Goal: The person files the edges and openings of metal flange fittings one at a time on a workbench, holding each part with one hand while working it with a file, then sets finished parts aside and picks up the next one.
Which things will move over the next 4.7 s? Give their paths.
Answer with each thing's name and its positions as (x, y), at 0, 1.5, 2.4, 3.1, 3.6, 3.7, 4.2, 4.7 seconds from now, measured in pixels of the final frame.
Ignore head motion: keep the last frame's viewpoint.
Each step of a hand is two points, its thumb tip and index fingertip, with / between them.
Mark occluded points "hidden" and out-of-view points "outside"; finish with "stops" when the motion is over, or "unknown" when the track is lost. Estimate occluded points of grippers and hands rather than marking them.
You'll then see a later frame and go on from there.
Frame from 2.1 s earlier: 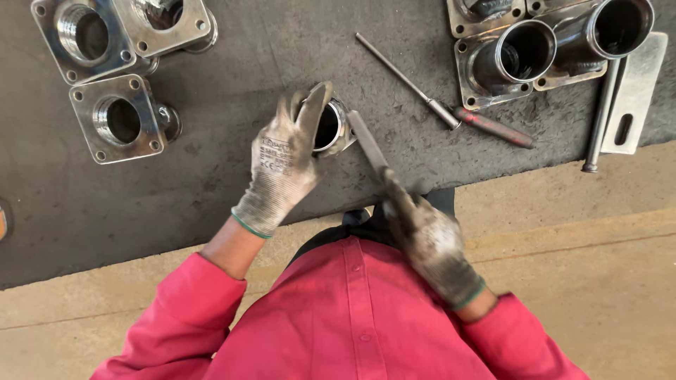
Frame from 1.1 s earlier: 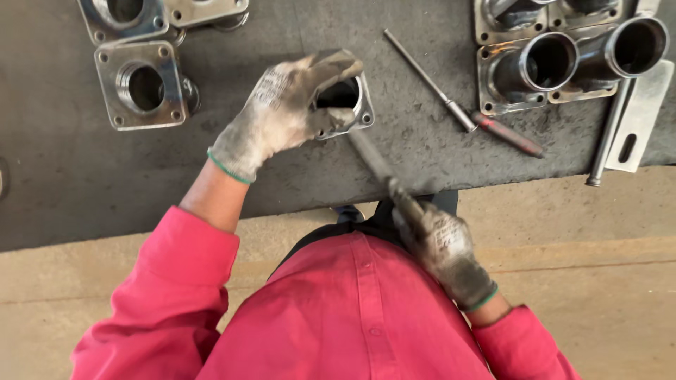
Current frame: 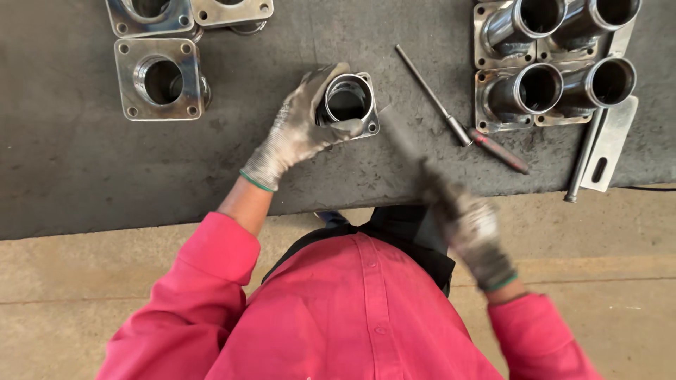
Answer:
steel pipe fitting with square flange: (349, 103) (363, 126) (364, 135) (366, 134) (370, 112) (353, 115) hidden hidden
flat metal file: (406, 142) (391, 131) stops
thin steel punch rod: (434, 96) (410, 165) (387, 154) (375, 168) (394, 197) (421, 196) (404, 188) (419, 199)
left hand: (365, 136)/(343, 58) (399, 118)/(369, 112) (401, 118)/(375, 114) (400, 110)/(369, 107) (372, 75)/(370, 75) (360, 84)/(355, 81) (373, 118)/(352, 110) (373, 119)/(357, 106)
right hand: (432, 194)/(427, 162) (462, 162)/(440, 147) (407, 158)/(414, 153) (401, 180)/(412, 178) (415, 221)/(411, 196) (444, 231)/(439, 200) (403, 202)/(411, 181) (401, 171)/(396, 163)

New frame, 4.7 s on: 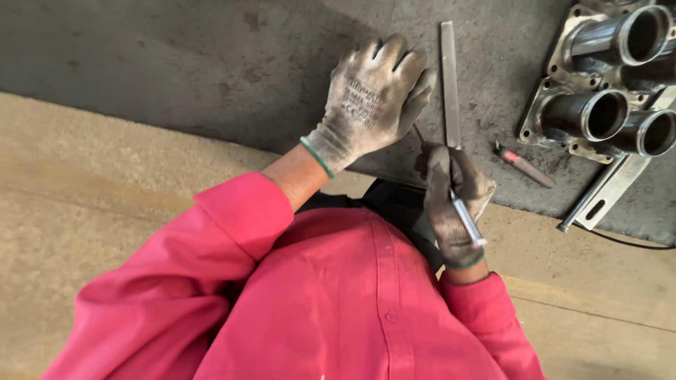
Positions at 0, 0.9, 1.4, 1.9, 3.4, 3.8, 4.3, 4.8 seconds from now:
thin steel punch rod: (450, 188) (421, 209) (438, 240) (436, 174) (397, 186) (399, 186) (393, 184) (388, 186)
flat steel bar with slot: (613, 189) (613, 189) (613, 189) (608, 191) (564, 280) (539, 286) (437, 246) (473, 261)
left hand: (427, 86)/(415, 65) (427, 87)/(418, 65) (416, 160)/(430, 107) (390, 204)/(425, 186) (395, 190)/(406, 178) (397, 193)/(408, 180) (382, 174)/(402, 170) (385, 163)/(410, 162)
right hand: (434, 153)/(430, 142) (414, 166)/(417, 153) (418, 185)/(431, 160) (560, 197)/(594, 202) (498, 273)/(515, 246) (472, 276)/(493, 245) (432, 251)/(450, 234) (441, 249)/(469, 243)

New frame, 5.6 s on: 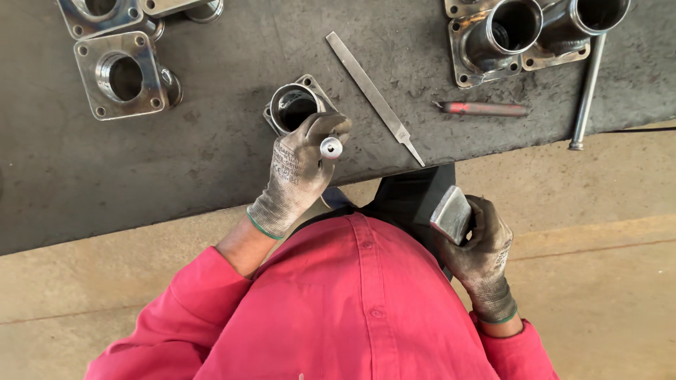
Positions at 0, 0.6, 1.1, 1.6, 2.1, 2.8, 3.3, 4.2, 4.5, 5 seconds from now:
steel pipe fitting with square flange: (297, 109) (297, 109) (297, 109) (297, 109) (297, 109) (297, 109) (297, 109) (322, 90) (321, 89) (326, 93)
flat metal file: (374, 97) (374, 97) (374, 97) (374, 97) (374, 97) (374, 97) (374, 97) (394, 114) (315, 82) (308, 89)
thin steel punch rod: (331, 145) (325, 150) (324, 152) (301, 150) (276, 148) (284, 192) (463, 147) (421, 55) stops
flat steel bar with slot: (454, 216) (447, 216) (444, 215) (386, 188) (492, 196) (662, 53) (650, 54) stops
left hand: (333, 141)/(344, 121) (321, 143)/(342, 121) (328, 140)/(342, 126) (334, 155)/(346, 133) (301, 137)/(318, 118) (273, 209)/(281, 184) (314, 162)/(272, 108) (324, 147)/(276, 90) (326, 134)/(278, 71) (279, 80)/(293, 66)
right hand: (436, 221)/(459, 202) (427, 221)/(455, 201) (426, 219)/(452, 200) (413, 185)/(426, 165) (459, 202)/(485, 199) (587, 97)/(614, 68) (446, 139)/(441, 119) (411, 161)/(408, 138) (359, 154)/(346, 114) (363, 156)/(342, 112)

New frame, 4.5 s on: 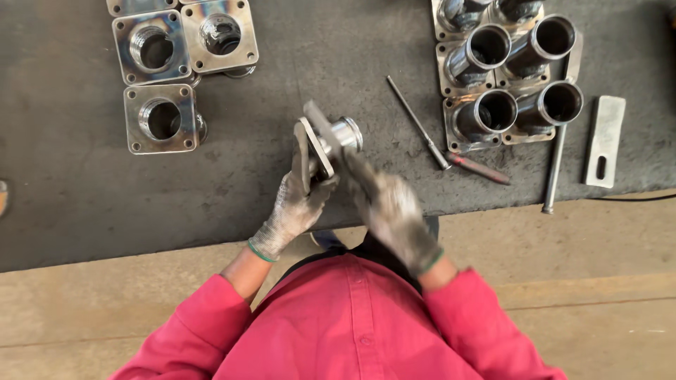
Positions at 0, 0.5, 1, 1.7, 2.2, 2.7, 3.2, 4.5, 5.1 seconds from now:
steel pipe fitting with square flange: (332, 142) (335, 146) (337, 144) (309, 167) (308, 164) (330, 154) (350, 159) (356, 157) (357, 153)
flat metal file: (328, 137) (322, 143) (336, 152) (393, 166) (363, 230) (391, 186) (336, 170) (340, 129) (328, 156)
left hand: (331, 180)/(296, 123) (295, 130)/(307, 119) (310, 146)/(307, 119) (254, 148)/(302, 138) (283, 154)/(295, 124) (357, 194)/(357, 158) (350, 180)/(332, 138) (348, 180)/(351, 133) (351, 176)/(353, 130)
right hand: (359, 200)/(352, 165) (363, 202)/(349, 164) (377, 207)/(363, 173) (432, 206)/(415, 173) (413, 253)/(400, 219) (431, 236)/(426, 194) (386, 205)/(357, 175) (440, 154)/(392, 149) (400, 183)/(374, 154)

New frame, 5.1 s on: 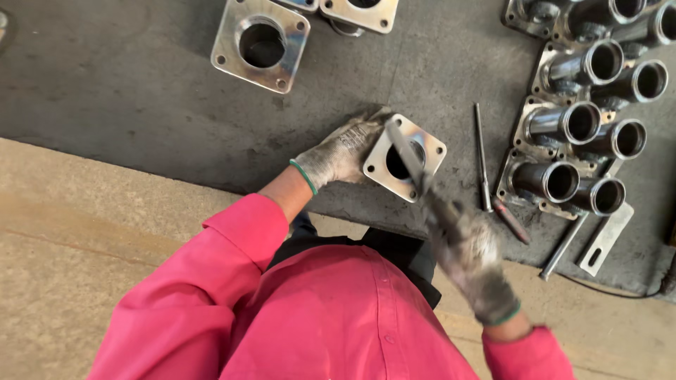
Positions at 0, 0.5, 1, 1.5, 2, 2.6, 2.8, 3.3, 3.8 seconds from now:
steel pipe fitting with square flange: (405, 158) (407, 158) (408, 157) (404, 156) (409, 146) (401, 150) (399, 148) stops
flat metal file: (408, 158) (412, 145) (403, 205) (386, 194) (413, 141) (414, 167) (424, 137) (419, 156) (409, 172)
left hand: (385, 177)/(407, 134) (382, 175)/(409, 132) (381, 177)/(402, 135) (383, 173)/(407, 132) (395, 162)/(398, 123) (388, 159)/(406, 129) (390, 165)/(403, 145) (390, 165)/(402, 140) (381, 160)/(393, 132)
right hand: (444, 206)/(436, 171) (437, 209)/(434, 185) (424, 239)/(419, 215) (421, 241)/(412, 203) (418, 214)/(421, 179) (425, 221)/(416, 195) (428, 211)/(427, 180) (431, 227)/(425, 204) (427, 219)/(425, 185)

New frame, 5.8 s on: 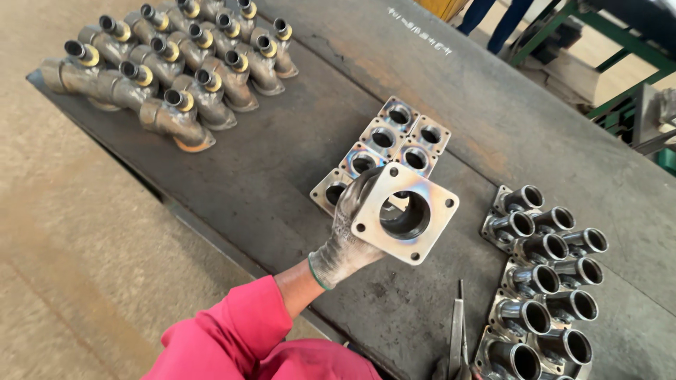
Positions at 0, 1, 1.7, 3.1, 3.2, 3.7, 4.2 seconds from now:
steel pipe fitting with square flange: (404, 213) (391, 212) (374, 250) (377, 219) stops
flat metal file: (456, 343) (458, 348) (453, 344) (415, 333) (402, 330) (400, 307) (458, 309)
steel pipe fitting with square flange: (507, 359) (507, 359) (507, 359) (507, 359) (507, 359) (500, 354) (430, 310)
left hand: (415, 229)/(402, 179) (389, 221)/(377, 181) (378, 264)/(374, 240) (388, 275)/(366, 245) (419, 310)/(403, 272) (482, 361)/(516, 328) (425, 329)/(443, 280)
right hand: (447, 349)/(464, 354) (440, 370)/(458, 372) (438, 367)/(457, 367) (419, 365)/(438, 355) (407, 366)/(423, 357) (401, 343)/(416, 327) (474, 354)/(495, 349)

